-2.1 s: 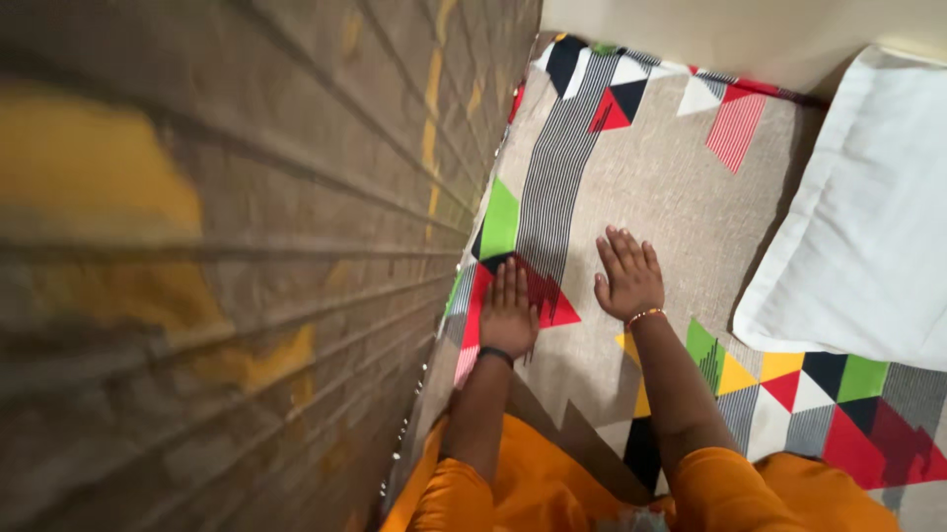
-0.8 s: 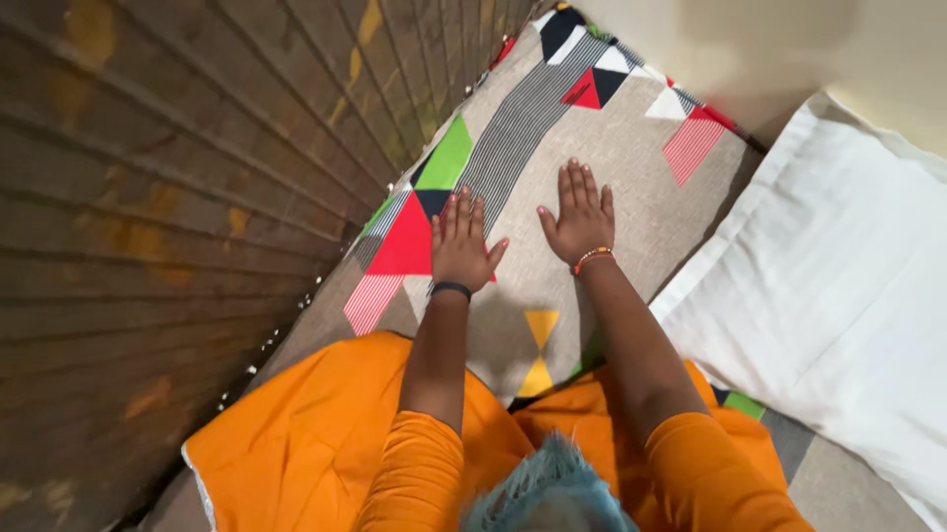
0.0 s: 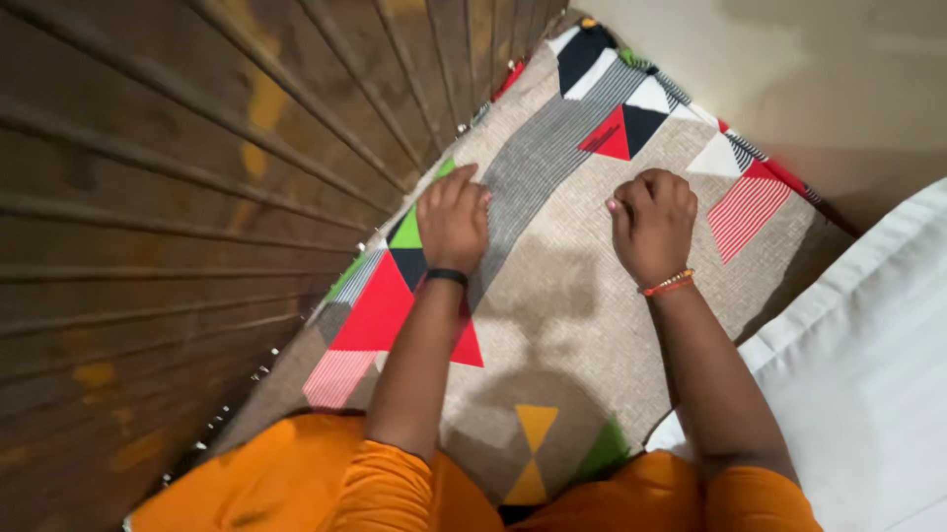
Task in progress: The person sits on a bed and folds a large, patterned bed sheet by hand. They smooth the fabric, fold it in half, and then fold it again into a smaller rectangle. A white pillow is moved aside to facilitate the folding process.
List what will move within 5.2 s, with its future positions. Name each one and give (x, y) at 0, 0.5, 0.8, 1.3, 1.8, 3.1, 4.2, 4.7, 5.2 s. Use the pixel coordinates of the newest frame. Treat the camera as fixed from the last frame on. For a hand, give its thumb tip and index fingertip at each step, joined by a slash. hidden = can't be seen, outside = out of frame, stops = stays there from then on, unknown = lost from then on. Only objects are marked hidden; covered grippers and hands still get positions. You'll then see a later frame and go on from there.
geometric patterned bed sheet: (540, 273) (552, 287) (548, 284) (551, 296) (549, 307) (471, 387) (458, 359) stops
left hand: (486, 198)/(481, 191) (464, 202)/(466, 199) (452, 214)/(458, 212) (477, 295)/(467, 274) (452, 315)/(463, 298) (398, 347)/(398, 324) (360, 305)/(348, 292) (351, 303)/(334, 270) (414, 334)/(373, 291)
right hand: (611, 208)/(620, 199) (608, 211)/(624, 201) (609, 206)/(624, 205) (619, 215)/(627, 209) (612, 292)/(612, 288) (547, 284)/(566, 245) (525, 152)/(530, 125) (450, 193)/(453, 182) (417, 220)/(432, 211)

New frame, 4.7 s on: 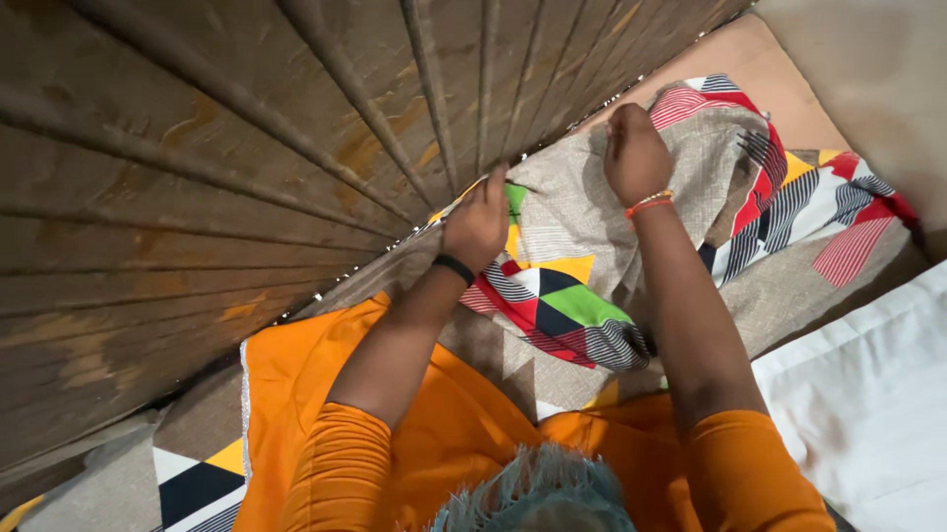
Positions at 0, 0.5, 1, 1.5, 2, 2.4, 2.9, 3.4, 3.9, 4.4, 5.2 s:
geometric patterned bed sheet: (599, 266) (587, 269) (629, 248) (632, 242) (616, 258) (619, 249) (619, 243) (635, 244) (630, 255) (630, 247) (612, 242)
left hand: (506, 197)/(500, 163) (539, 244)/(518, 195) (521, 212)/(506, 176) (515, 192)/(503, 183) (469, 220)/(458, 209) (475, 222)/(467, 221) (553, 232)/(553, 206) (614, 170)/(623, 147) (606, 127)/(593, 116) (607, 164)/(598, 128) (579, 166)/(576, 135)
right hand: (611, 128)/(616, 120) (573, 144)/(587, 141) (517, 194)/(512, 172) (511, 186)/(513, 182) (468, 224)/(463, 201) (495, 205)/(493, 195) (683, 122)/(698, 96) (748, 82)/(757, 60) (771, 63)/(783, 43) (616, 150)/(618, 130) (584, 143)/(587, 126)

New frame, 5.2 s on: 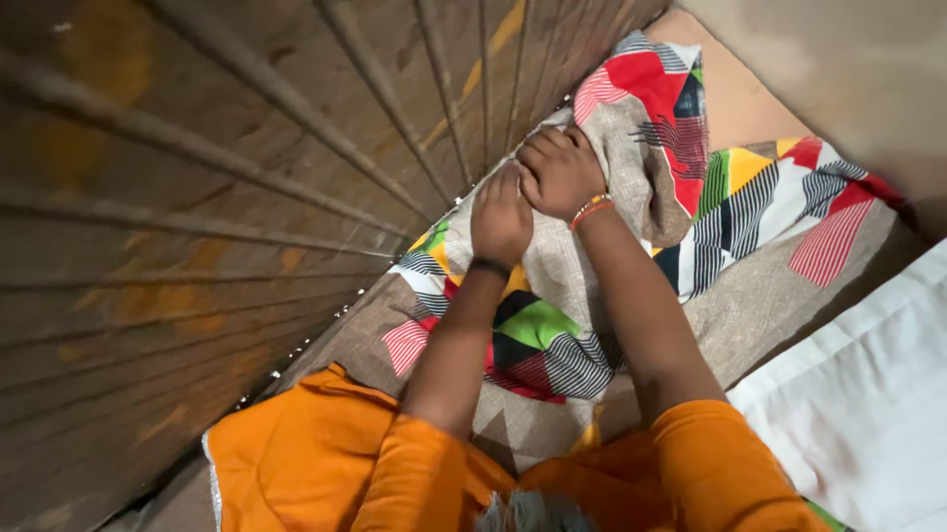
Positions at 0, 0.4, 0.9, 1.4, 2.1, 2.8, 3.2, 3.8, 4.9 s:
geometric patterned bed sheet: (570, 273) (559, 284) (553, 290) (576, 328) (570, 335) (565, 357) (562, 314) (588, 296) (604, 286)
left hand: (522, 198)/(513, 167) (502, 213)/(481, 194) (487, 225)/(480, 204) (448, 351)/(439, 330) (484, 371)/(455, 341) (524, 336)/(525, 298) (512, 339)/(513, 332) (563, 239)/(555, 231) (595, 164)/(589, 106)
right hand: (522, 175)/(522, 156) (503, 216)/(496, 187) (500, 203)/(494, 178) (481, 369)/(475, 339) (496, 360)/(489, 349) (568, 342)/(569, 324) (607, 285)/(612, 264) (654, 242)/(658, 227) (723, 222)/(773, 187)

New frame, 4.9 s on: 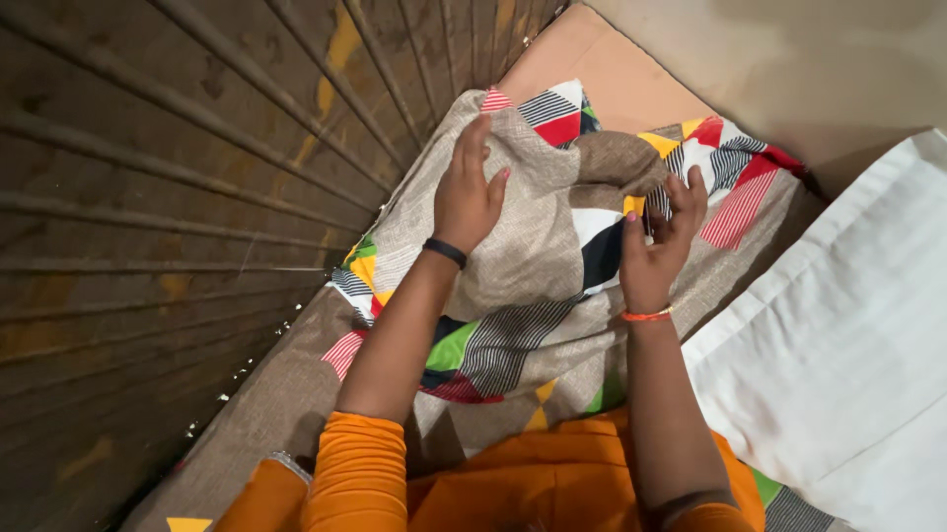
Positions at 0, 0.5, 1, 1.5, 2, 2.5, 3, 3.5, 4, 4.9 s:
geometric patterned bed sheet: (525, 288) (533, 286) (551, 256) (537, 261) (550, 251) (572, 233) (556, 240) (549, 245) (553, 245) (555, 239)
left hand: (505, 170)/(488, 116) (537, 135)/(541, 124) (579, 65)/(574, 31) (528, 78)/(521, 68) (611, 160)/(618, 136) (622, 98)/(628, 63) (564, 86)/(569, 51) (547, 103)/(545, 64) (544, 103)/(549, 62) (546, 163)/(542, 120)
right hand: (633, 215)/(671, 178) (627, 211)/(634, 199) (639, 203)/(641, 193) (634, 200)/(631, 191) (642, 202)/(643, 182) (637, 197)/(642, 174) (632, 204)/(640, 171) (611, 92)/(626, 51) (559, 70)/(562, 32) (557, 76)/(567, 48)

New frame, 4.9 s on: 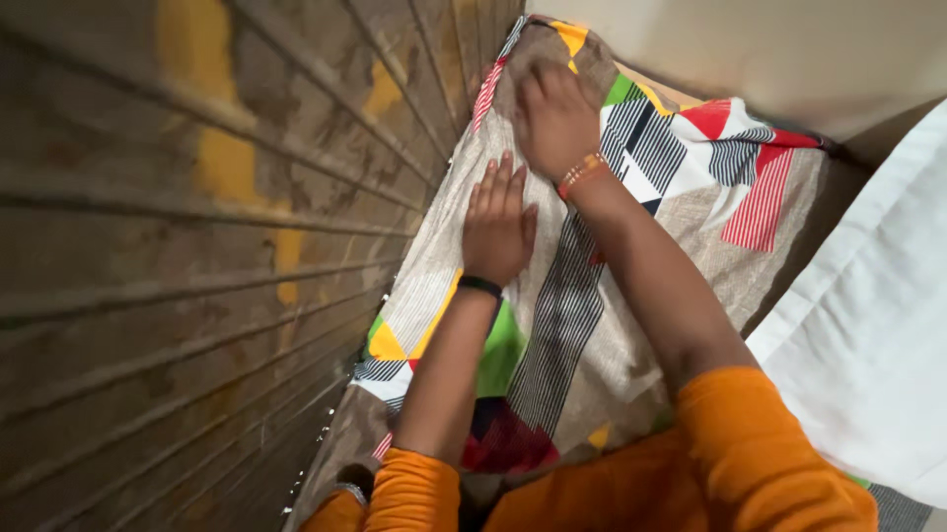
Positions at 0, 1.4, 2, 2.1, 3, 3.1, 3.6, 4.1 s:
geometric patterned bed sheet: (562, 281) (575, 296) (574, 276) (575, 270) (557, 294) (551, 295) (545, 286) (521, 322)
left hand: (532, 205)/(516, 162) (598, 212)/(594, 171) (615, 132)/(612, 88) (620, 110)/(614, 67) (507, 218)/(490, 178) (489, 216)/(465, 177) (501, 186)/(465, 155) (428, 295)/(398, 270)
right hand: (520, 112)/(523, 80) (680, 105)/(688, 85) (623, 114)/(637, 76) (615, 111)/(633, 81) (633, 97)/(642, 91) (606, 110)/(609, 92) (461, 159)/(468, 151) (431, 249)/(429, 236)

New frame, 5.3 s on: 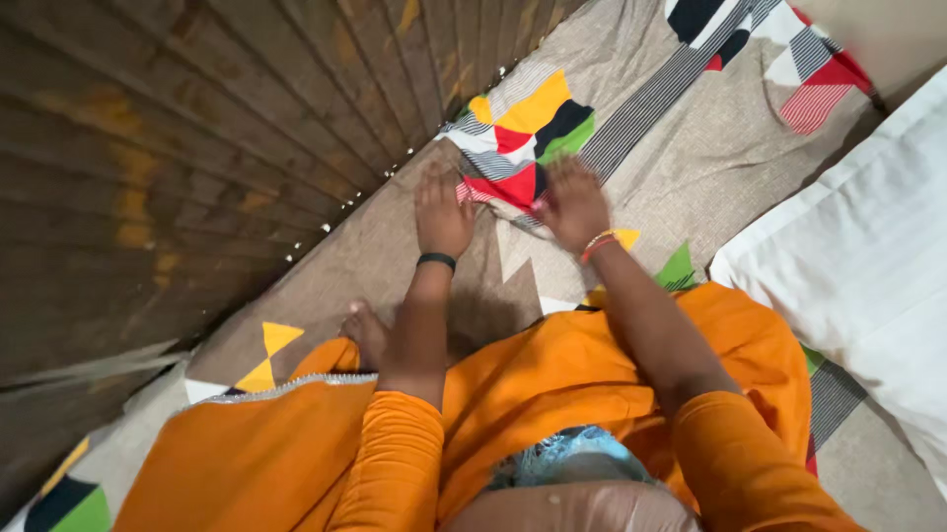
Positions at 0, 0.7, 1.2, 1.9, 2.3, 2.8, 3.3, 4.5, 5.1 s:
geometric patterned bed sheet: (540, 199) (504, 232) (519, 233) (545, 221) (561, 217) (563, 210) (576, 213) (583, 186) (591, 198)
left hand: (470, 198)/(452, 167) (421, 236)/(420, 231) (441, 258)/(434, 245) (530, 268)/(519, 244) (543, 274)/(552, 266) (596, 265)/(619, 244) (615, 280)/(633, 281) (597, 224)/(598, 192) (534, 139)/(518, 105)
right hand: (536, 206)/(550, 165) (498, 249)/(501, 244) (484, 321)/(481, 311) (651, 201)/(640, 194) (679, 229)/(674, 231) (715, 182)/(720, 176) (784, 210)/(784, 214) (609, 163)/(628, 120) (696, 121)/(740, 95)

